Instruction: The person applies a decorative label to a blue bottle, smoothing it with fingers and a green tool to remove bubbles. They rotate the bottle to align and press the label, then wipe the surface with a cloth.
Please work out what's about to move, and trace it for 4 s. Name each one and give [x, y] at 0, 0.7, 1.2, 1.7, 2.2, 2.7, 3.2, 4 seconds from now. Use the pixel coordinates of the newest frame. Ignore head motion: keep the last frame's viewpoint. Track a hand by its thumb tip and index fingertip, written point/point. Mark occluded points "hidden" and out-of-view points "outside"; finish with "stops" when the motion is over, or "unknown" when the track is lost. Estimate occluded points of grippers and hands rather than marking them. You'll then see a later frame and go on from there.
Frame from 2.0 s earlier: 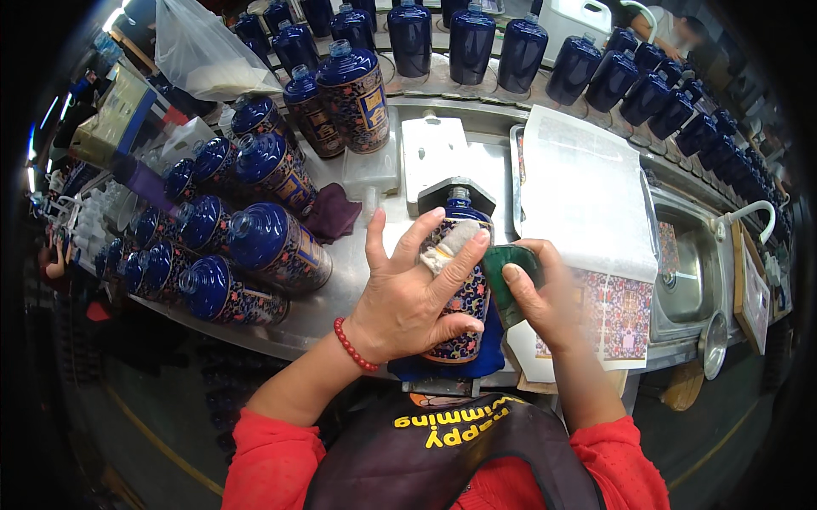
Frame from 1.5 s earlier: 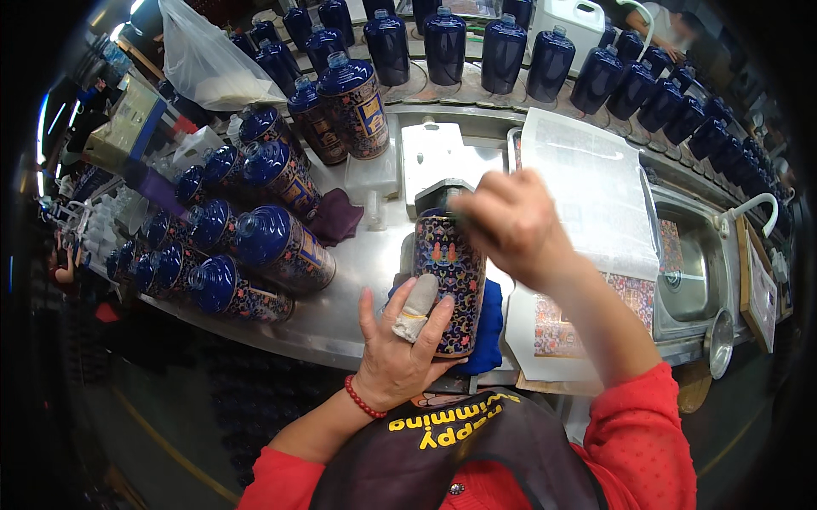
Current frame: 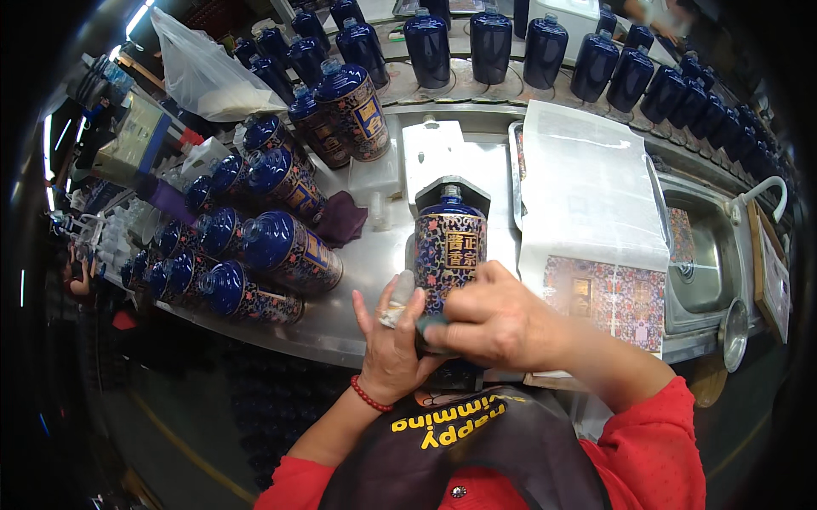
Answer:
green squeegee: [430, 335] [495, 200] [431, 318] [474, 276] [479, 344] [494, 300] [500, 263] hidden
left hand: [456, 349]/[416, 293] [453, 349]/[410, 291] [454, 350]/[412, 287] [458, 352]/[416, 282] [444, 349]/[403, 282] [450, 348]/[452, 307] [451, 367]/[410, 275] [465, 345]/[428, 232]
right hand: [462, 317]/[455, 309] [463, 300]/[462, 291] [465, 309]/[458, 301] [467, 322]/[461, 307] [485, 348]/[482, 336] [492, 318]/[494, 297] [498, 249]/[496, 241] [486, 288]/[459, 243]

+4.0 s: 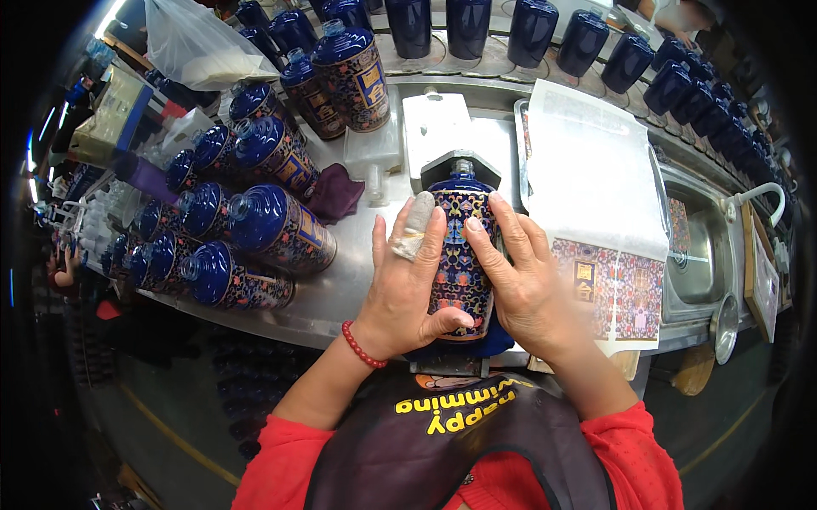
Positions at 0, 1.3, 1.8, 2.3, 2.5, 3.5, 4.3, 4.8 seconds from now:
left hand: [476, 331]/[437, 210] [492, 307]/[444, 196] [490, 296]/[442, 191] [479, 272]/[442, 191] [478, 267]/[443, 188] [473, 267]/[448, 192] [436, 206]/[450, 192] [447, 199]/[445, 185]
right hand: [495, 270]/[470, 223] [499, 270]/[480, 218] [500, 271]/[479, 217] [504, 270]/[479, 217] [504, 270]/[479, 217] [501, 267]/[479, 217] stops

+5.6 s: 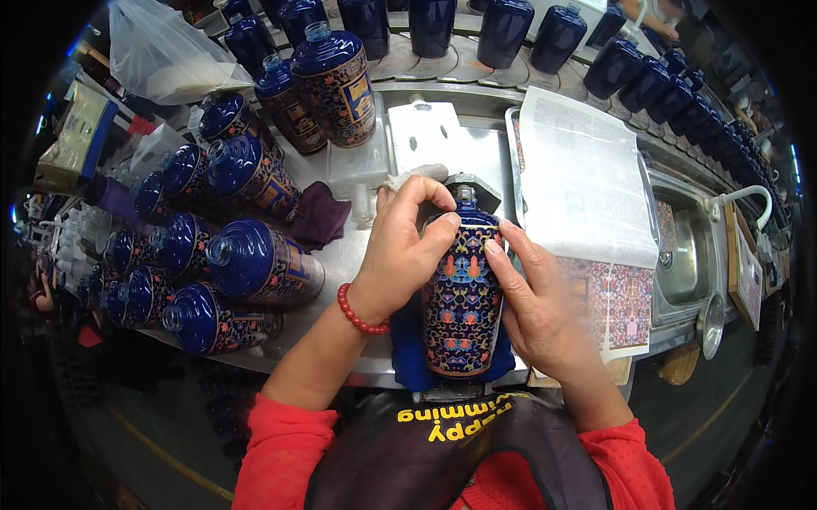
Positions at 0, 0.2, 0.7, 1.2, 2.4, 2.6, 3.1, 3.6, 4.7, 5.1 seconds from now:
green squeegee: hidden hidden hidden hidden [503, 206] [504, 206] [505, 207] [532, 221] hidden hidden
left hand: [450, 219]/[444, 205] [449, 220]/[442, 205] [450, 223]/[445, 204] [438, 218]/[434, 205] [467, 227]/[458, 210] [467, 227]/[458, 209] [470, 228]/[458, 212] [466, 226]/[456, 209] [474, 304]/[440, 220] [481, 300]/[455, 222]
right hand: [515, 293]/[487, 243] [512, 295]/[487, 244] [515, 293]/[488, 244] [520, 252]/[509, 225] [485, 226]/[488, 211] [484, 226]/[488, 210] [487, 225]/[487, 209] [506, 233]/[510, 219] [492, 314]/[504, 262] [489, 315]/[502, 262]

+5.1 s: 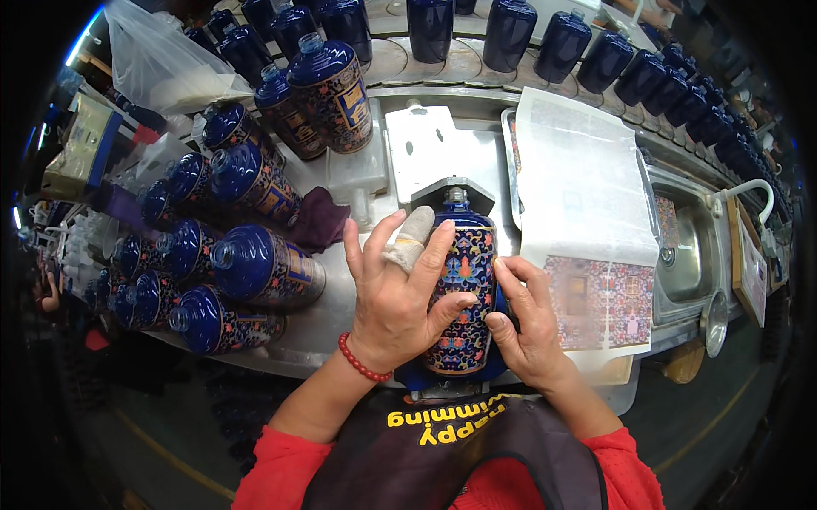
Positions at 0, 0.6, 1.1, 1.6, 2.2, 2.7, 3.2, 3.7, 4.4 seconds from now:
left hand: [475, 299]/[448, 224] [474, 300]/[445, 224] [499, 327]/[464, 228] [474, 301]/[442, 223] [434, 230]/[429, 217] [443, 224]/[433, 213] [441, 225]/[433, 211] [441, 224]/[431, 211] [484, 318]/[456, 227]

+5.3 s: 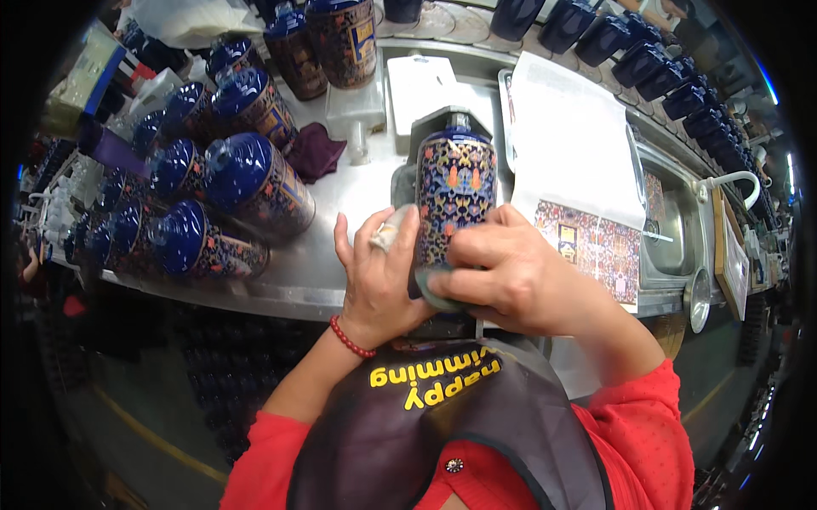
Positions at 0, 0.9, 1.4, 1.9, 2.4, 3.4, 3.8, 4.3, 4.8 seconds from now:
blue bottle with patterned label: [456, 204] [446, 203] [446, 205] [451, 206] [446, 210] [488, 97] [438, 15] [416, 42] [411, 39]
green squeegee: [440, 288] [477, 353] [496, 286] [478, 250] hidden hidden hidden hidden hidden
plain blue bottle: hidden hidden hidden hidden hidden hidden [522, 2] [507, 16] hidden
left hand: [459, 297]/[412, 209] [455, 296]/[409, 205] [452, 317]/[413, 211] [438, 256]/[435, 179] [412, 131]/[427, 130] unknown
right hand: [462, 246]/[444, 232] [489, 331]/[479, 321] [498, 298]/[496, 281] [486, 248]/[484, 226] [503, 264]/[515, 209] [510, 131]/[562, 80] [604, 105]/[597, 85] outside [576, 3]/outside

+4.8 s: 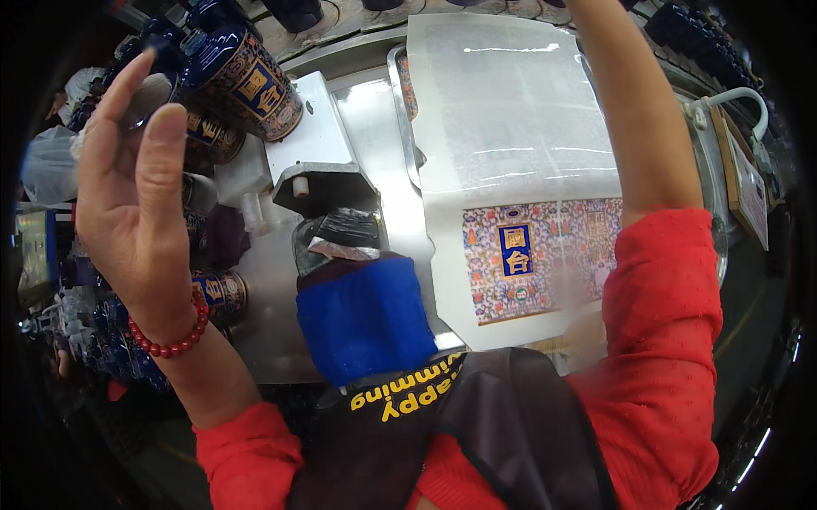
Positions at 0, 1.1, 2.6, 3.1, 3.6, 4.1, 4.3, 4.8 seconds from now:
plain blue bottle: hidden [339, 258] [326, 276] stops
patterned decal label: [513, 260] [513, 260] [501, 248] [487, 238] [485, 234] [490, 250] [494, 263] [498, 290]
left hand: [177, 115]/[159, 54] [261, 237]/[325, 222] [458, 290]/[438, 233] [438, 197]/[416, 170] [426, 185]/[403, 175] [433, 207]/[417, 207] [438, 221]/[427, 221] [467, 261]/[456, 263]
right hand: outside [380, 234]/[375, 170] [520, 230]/[495, 204] [508, 205]/[475, 184] [526, 198]/[491, 171] [508, 188]/[484, 166] [492, 195]/[472, 170] [489, 205]/[496, 189]

